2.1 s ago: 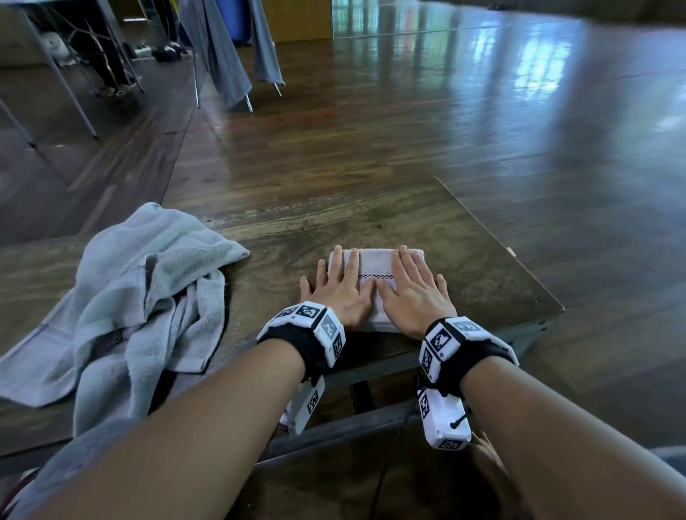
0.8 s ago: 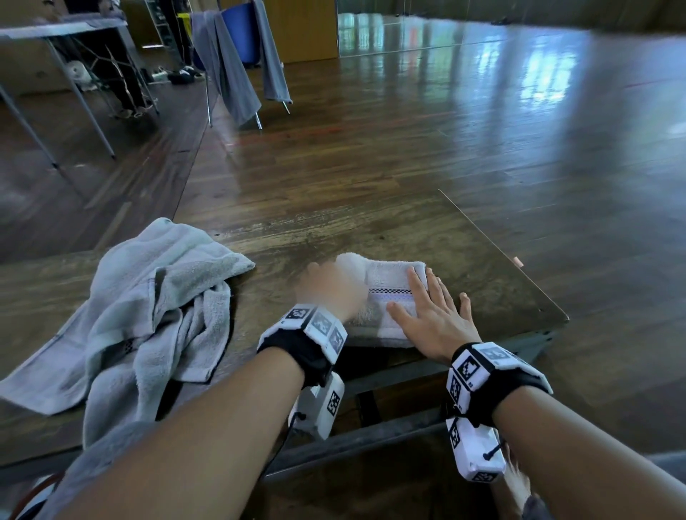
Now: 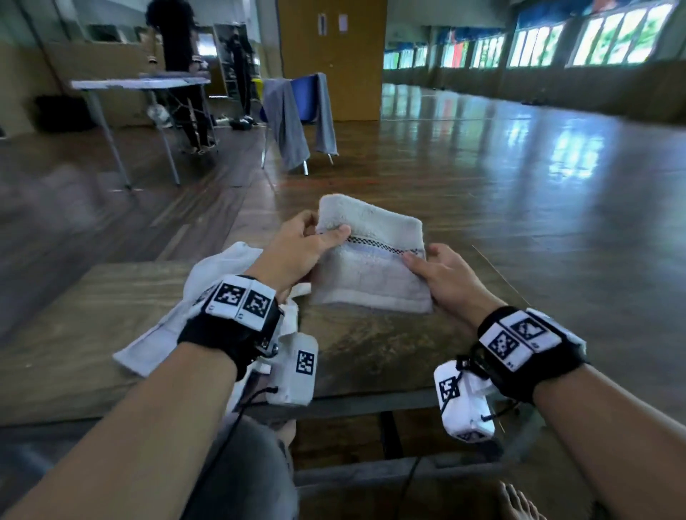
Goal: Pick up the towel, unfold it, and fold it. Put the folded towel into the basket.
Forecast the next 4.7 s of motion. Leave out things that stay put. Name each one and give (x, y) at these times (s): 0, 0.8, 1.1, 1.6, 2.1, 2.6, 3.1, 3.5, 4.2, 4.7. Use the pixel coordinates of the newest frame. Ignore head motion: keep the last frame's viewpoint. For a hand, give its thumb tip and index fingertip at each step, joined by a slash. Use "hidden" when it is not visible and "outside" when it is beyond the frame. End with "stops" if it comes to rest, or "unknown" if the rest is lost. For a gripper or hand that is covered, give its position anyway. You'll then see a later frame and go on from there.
white towel with checkered stripe: (370, 255) outside outside outside outside outside hidden hidden hidden hidden
pale towel with checkered stripe: (204, 289) (204, 289) (204, 289) (204, 289) (204, 289) (204, 289) (204, 289) (268, 275) (421, 232) (425, 306)
left hand: (352, 228)/(340, 226) outside outside outside outside outside (219, 337)/(225, 341) (232, 254)/(235, 268) (402, 261)/(398, 239) (423, 318)/(418, 304)
right hand: (401, 257)/(413, 258) outside outside outside outside outside (255, 255)/(257, 268) (288, 295)/(297, 277) (433, 241)/(433, 232) (444, 280)/(446, 291)

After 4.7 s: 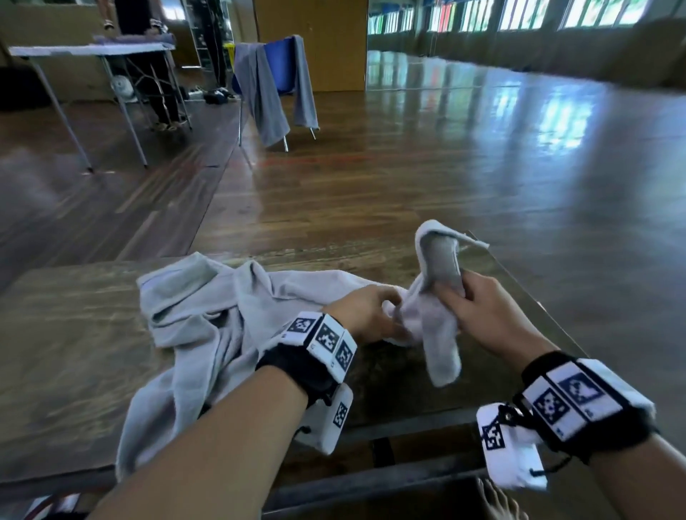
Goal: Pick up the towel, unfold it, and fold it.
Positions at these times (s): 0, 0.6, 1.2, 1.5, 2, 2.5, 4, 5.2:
pale towel with checkered stripe: (413, 306) (392, 300) (385, 307) (385, 302) (386, 284) (349, 275) (369, 336) (385, 219)
left hand: (409, 333)/(404, 314) (401, 284)/(385, 285) (371, 347)/(356, 315) (343, 297)/(344, 295) (422, 325)/(422, 301) (425, 277)/(435, 288) (354, 333)/(341, 348) (310, 197)/(314, 187)
right hand: (434, 285)/(437, 298) (467, 275)/(467, 255) (490, 295)/(485, 292) (491, 317)/(470, 293) (464, 324)/(458, 306) (442, 298)/(433, 282) (387, 333)/(388, 339) (447, 200)/(437, 199)

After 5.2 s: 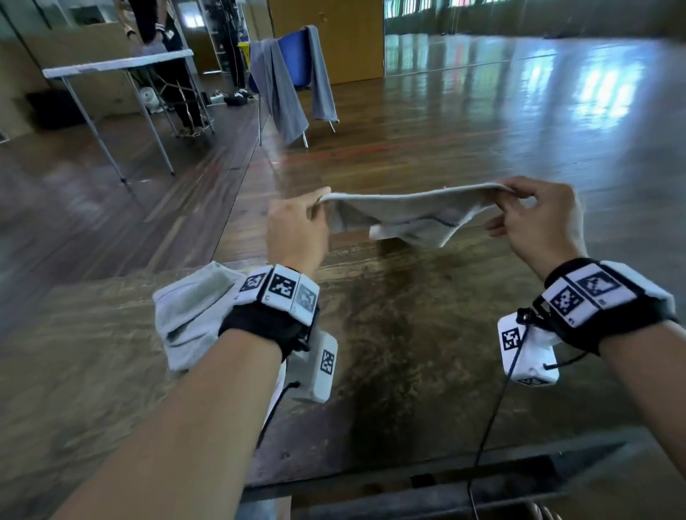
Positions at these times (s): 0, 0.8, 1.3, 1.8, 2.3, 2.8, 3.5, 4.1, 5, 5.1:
pale towel with checkered stripe: (413, 212) (387, 212) (387, 259) (371, 258) (396, 266) (415, 308) (427, 347) (416, 362) (420, 360) (425, 362)
left hand: (326, 197)/(330, 185) (297, 195)/(304, 191) (317, 284)/(321, 296) (281, 249)/(284, 267) (315, 294)/(324, 301) (331, 333)/(311, 337) (330, 327)/(322, 338) (311, 335)/(309, 347) (318, 322)/(311, 328) (319, 330)/(312, 339)
right hand: (491, 188)/(478, 189) (480, 201)/(469, 183) (487, 271)/(470, 266) (449, 281)/(440, 277) (504, 259)/(492, 250) (542, 320)/(558, 335) (534, 333)/(550, 350) (507, 312)/(532, 334) (483, 326)/(477, 335) (492, 331)/(499, 349)

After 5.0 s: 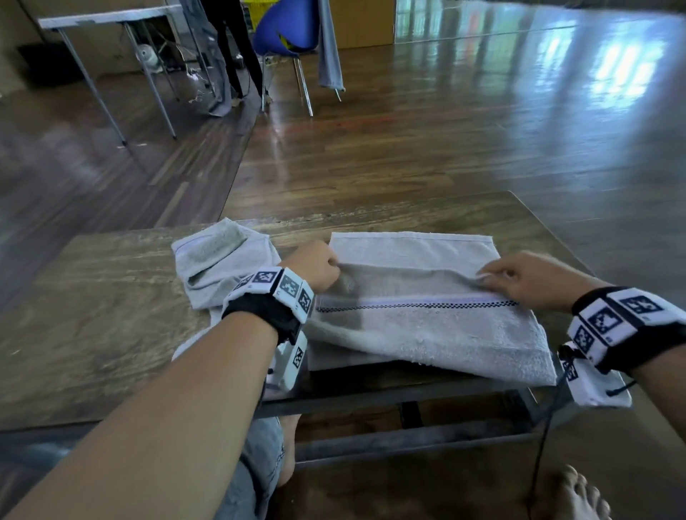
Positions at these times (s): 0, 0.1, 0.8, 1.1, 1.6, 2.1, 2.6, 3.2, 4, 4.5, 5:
left hand: (327, 271)/(322, 274) (328, 278)/(323, 284) (328, 252)/(325, 262) (327, 261)/(332, 267) (345, 265)/(340, 265) (351, 262)/(344, 265) (334, 260)/(331, 266) (349, 254)/(346, 262) (337, 257)/(336, 262) (332, 258)/(333, 257) (328, 258)/(334, 249)
right hand: (477, 279)/(471, 287) (484, 284)/(489, 299) (489, 256)/(503, 260) (483, 263)/(490, 265) (481, 257)/(484, 265) (499, 254)/(499, 257) (507, 258)/(506, 260) (489, 267)/(491, 270) (496, 268)/(493, 270) (496, 256)/(497, 257) (508, 251)/(498, 255)

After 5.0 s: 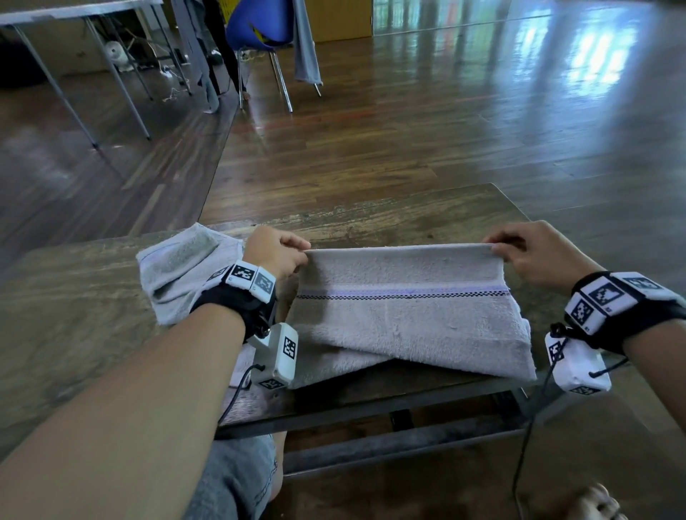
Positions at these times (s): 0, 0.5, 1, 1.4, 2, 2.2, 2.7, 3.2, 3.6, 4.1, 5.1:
pale towel with checkered stripe: (405, 309) (407, 311) (415, 227) (400, 186) (411, 311) (409, 301) (409, 290) (408, 294) (413, 307) (394, 172) (393, 266)
left hand: (304, 262)/(310, 253) (302, 271)/(308, 266) (296, 158)/(303, 146) (297, 207)/(297, 196) (291, 325)/(295, 329) (302, 281)/(303, 285) (315, 256)/(314, 260) (319, 263)/(321, 268) (326, 273)/(322, 274) (283, 180)/(277, 171) (305, 275)/(302, 273)
right hand: (491, 248)/(481, 251) (496, 250)/(490, 254) (534, 147)/(533, 146) (523, 213)/(521, 213) (507, 299)/(508, 308) (495, 267)/(500, 277) (482, 256)/(495, 259) (480, 265)/(490, 257) (487, 271)/(505, 275) (510, 177)/(523, 162) (491, 274)/(497, 271)

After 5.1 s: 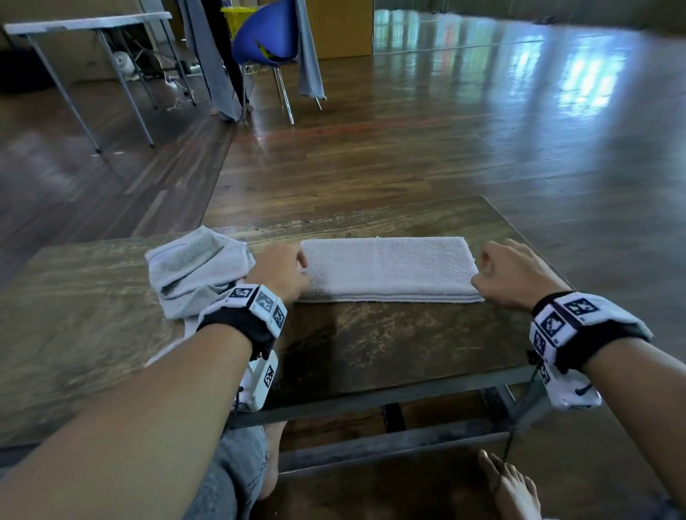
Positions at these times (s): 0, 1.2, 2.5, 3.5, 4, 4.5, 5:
pale towel with checkered stripe: (388, 269) (393, 299) (397, 290) (435, 291) (436, 292) (436, 294) (426, 294)
left hand: (306, 276)/(303, 274) (380, 325)/(364, 270) (375, 238)/(359, 214) (465, 326)/(455, 285) (466, 300)/(459, 297) (465, 283)/(460, 281) (426, 288)/(410, 260)
right hand: (479, 278)/(484, 275) (407, 327)/(421, 267) (395, 242)/(389, 256) (460, 289)/(481, 273) (474, 280)/(482, 288) (470, 281)/(478, 270) (435, 292)/(446, 261)

